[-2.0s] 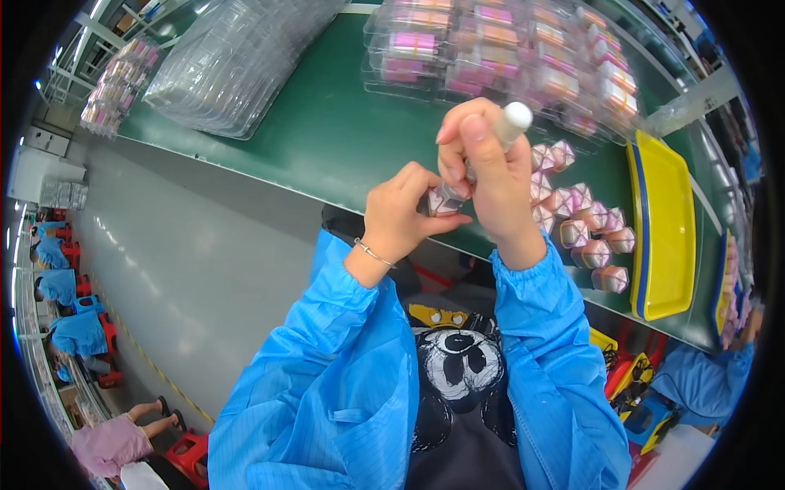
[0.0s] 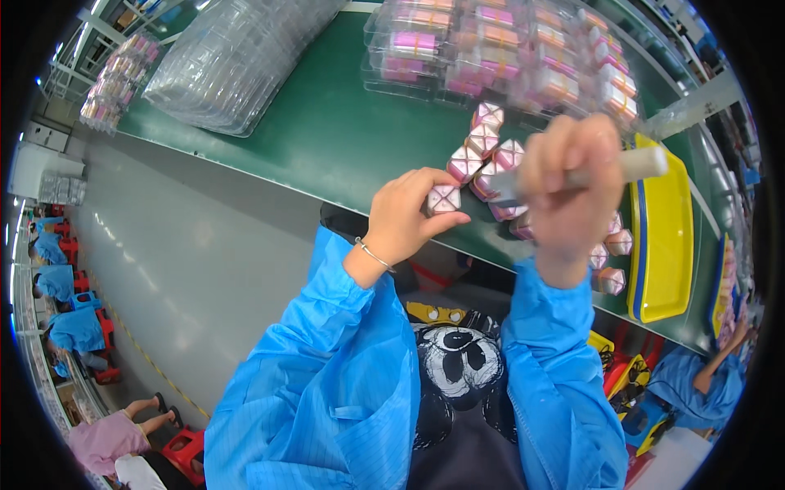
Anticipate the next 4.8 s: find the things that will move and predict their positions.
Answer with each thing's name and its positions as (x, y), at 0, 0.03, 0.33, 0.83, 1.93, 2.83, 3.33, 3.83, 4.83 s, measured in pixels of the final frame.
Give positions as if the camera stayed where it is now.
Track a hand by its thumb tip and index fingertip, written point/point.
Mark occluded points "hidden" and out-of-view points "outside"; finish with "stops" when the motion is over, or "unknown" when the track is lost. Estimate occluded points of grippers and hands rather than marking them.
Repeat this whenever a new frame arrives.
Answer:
white-handled tool: (589, 175) (598, 175) (527, 150) (617, 234) (693, 217) (712, 292) (691, 312) (692, 297) (605, 239)
banded pink and white bundle: (444, 200) (441, 198) (431, 210) (553, 191) (670, 161) (561, 70) stops
banded pink and white bundle: hidden hidden hidden hidden (478, 176) (562, 15) (567, 43) stops
banded pink and white bundle: hidden hidden hidden hidden (450, 167) (556, 2) (551, 3) (553, 9) (557, 23)
banded pink and white bundle: hidden hidden hidden hidden (474, 148) (555, 7) hidden hidden (551, 6)
left hand: (467, 216)/(445, 189) (466, 215)/(446, 186) (360, 152)/(438, 158) (461, 219)/(440, 126) (470, 199)/(483, 151) (541, 30)/(570, 13) (557, 21)/(558, 6) (574, 9)/outside (525, 186)/(537, 149)
right hand: (572, 133)/(548, 159) (590, 133)/(568, 157) (489, 154)/(480, 166) (561, 228)/(572, 196) (664, 192)/(679, 165) (702, 272)/(706, 256) (689, 290)/(689, 278) (690, 275)/(687, 264) (603, 249)/(611, 211)

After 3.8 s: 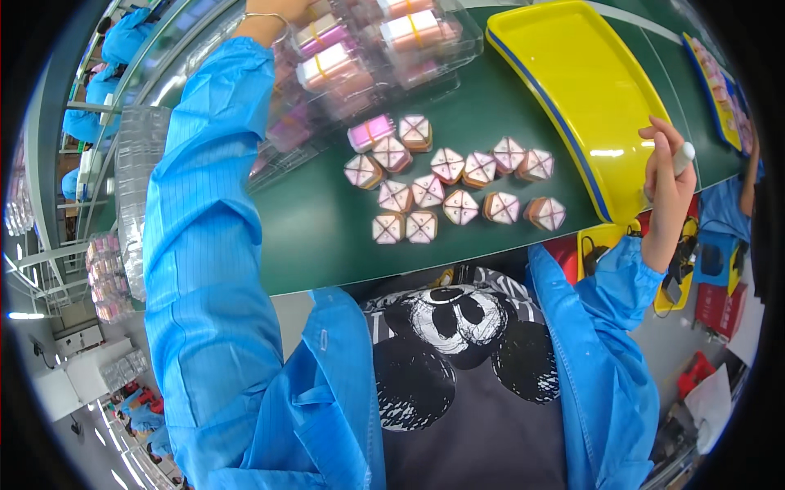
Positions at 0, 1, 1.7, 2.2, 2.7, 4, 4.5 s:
white-handled tool: (678, 162) (526, 162) outside outside (227, 45) (682, 173) (622, 199)
banded pink and white bundle: (508, 154) (508, 148) outside outside stops
banded pink and white bundle: (535, 164) hidden hidden outside (244, 76) (261, 74) (261, 74)
banded pink and white bundle: (370, 132) (370, 132) (370, 132) (370, 132) (356, 152) (249, 35) (240, 51)
banded pink and white bundle: (362, 170) (362, 170) (362, 170) (363, 164) (358, 183) (227, 61) (259, 86)
left hand: outside (398, 182)/(386, 140) (370, 194)/(346, 150) (398, 171)/(368, 116) (384, 179)/(362, 136) (247, 76)/(253, 49) (277, 65)/(254, 46)
right hand: (661, 137)/(652, 122) (532, 172)/(513, 129) outside outside (233, 68)/(241, 61) (653, 141)/(634, 110) (589, 188)/(587, 157)

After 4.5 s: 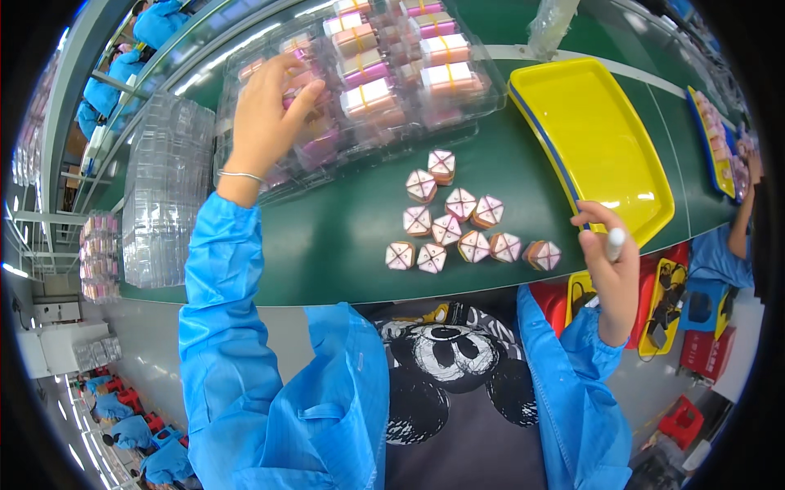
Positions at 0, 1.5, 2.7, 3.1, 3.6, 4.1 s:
white-handled tool: (613, 244) (514, 251) (527, 245) (529, 247) (533, 249) (550, 258)
banded pink and white bundle: (300, 104) (303, 127) stops
banded pink and white bundle: (417, 220) (387, 231) (243, 83) (242, 93) stops
banded pink and white bundle: (400, 256) (383, 257) (243, 112) (256, 108) (242, 126) (242, 126)
banded pink and white bundle: (430, 257) (405, 247) (256, 104) (260, 122) (241, 157) (241, 157)
banded pink and white bundle: (505, 246) (486, 246) (495, 244) (497, 244) (496, 246) (512, 244)
banded pink and white bundle: (542, 255) hidden (515, 243) (516, 243) (518, 245) (525, 249)
left hand: (318, 87)/(296, 64) (416, 257)/(392, 221) (236, 134)/(257, 97) (259, 127)/(263, 79) (257, 145)/(225, 110) (506, 292)/(512, 212)
right hand: (584, 233)/(585, 206) (486, 265)/(495, 231) (494, 261)/(505, 231) (495, 262)/(507, 232) (498, 264)/(509, 233) (490, 268)/(504, 215)

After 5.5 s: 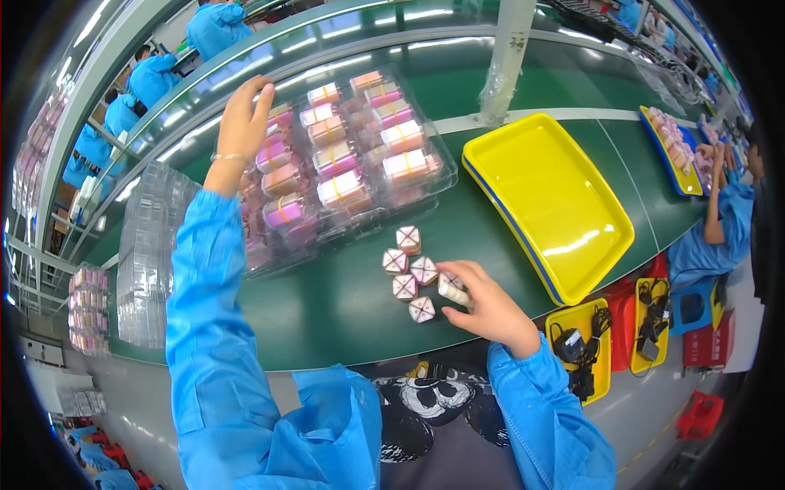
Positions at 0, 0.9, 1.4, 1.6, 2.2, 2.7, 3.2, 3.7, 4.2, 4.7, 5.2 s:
white-handled tool: (455, 293) (432, 323) (470, 260) (471, 247) (453, 245) stops
banded pink and white bundle: (422, 309) (405, 331) (200, 178) (214, 152) (231, 160) stops
banded pink and white bundle: (449, 281) (419, 321) (223, 169) (222, 145) (235, 138) (232, 140) stops
left hand: (274, 95)/(267, 81) (424, 334)/(416, 303) (227, 193)/(221, 159) (216, 164)/(224, 137) (233, 142)/(245, 116) (264, 145)/(250, 129) (298, 141)/(278, 117) (375, 123)/(333, 98) (162, 207)/(147, 195) (152, 325)/(147, 321) (134, 321)/(139, 317)
right hand: (446, 310)/(442, 266) (421, 336)/(420, 295) (463, 271)/(467, 248) (452, 255)/(453, 237) (474, 243)/(466, 244) (479, 236)/(470, 228) (422, 161)/(421, 135) (439, 163)/(436, 139) (437, 158)/(438, 128) (448, 152)/(443, 129) (455, 147)/(446, 127)

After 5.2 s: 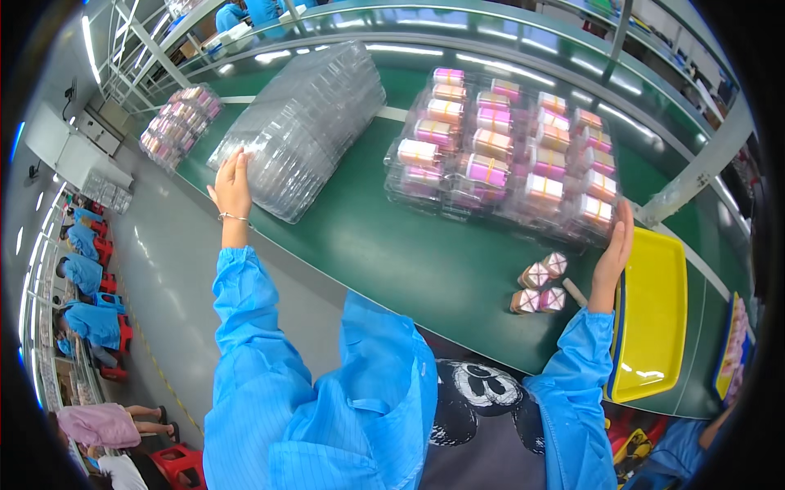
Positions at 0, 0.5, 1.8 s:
clear plastic tray: (294, 122) (300, 117) (260, 68)
left hand: (242, 155)/(247, 155) (222, 127)/(226, 126) (221, 87)/(209, 75)

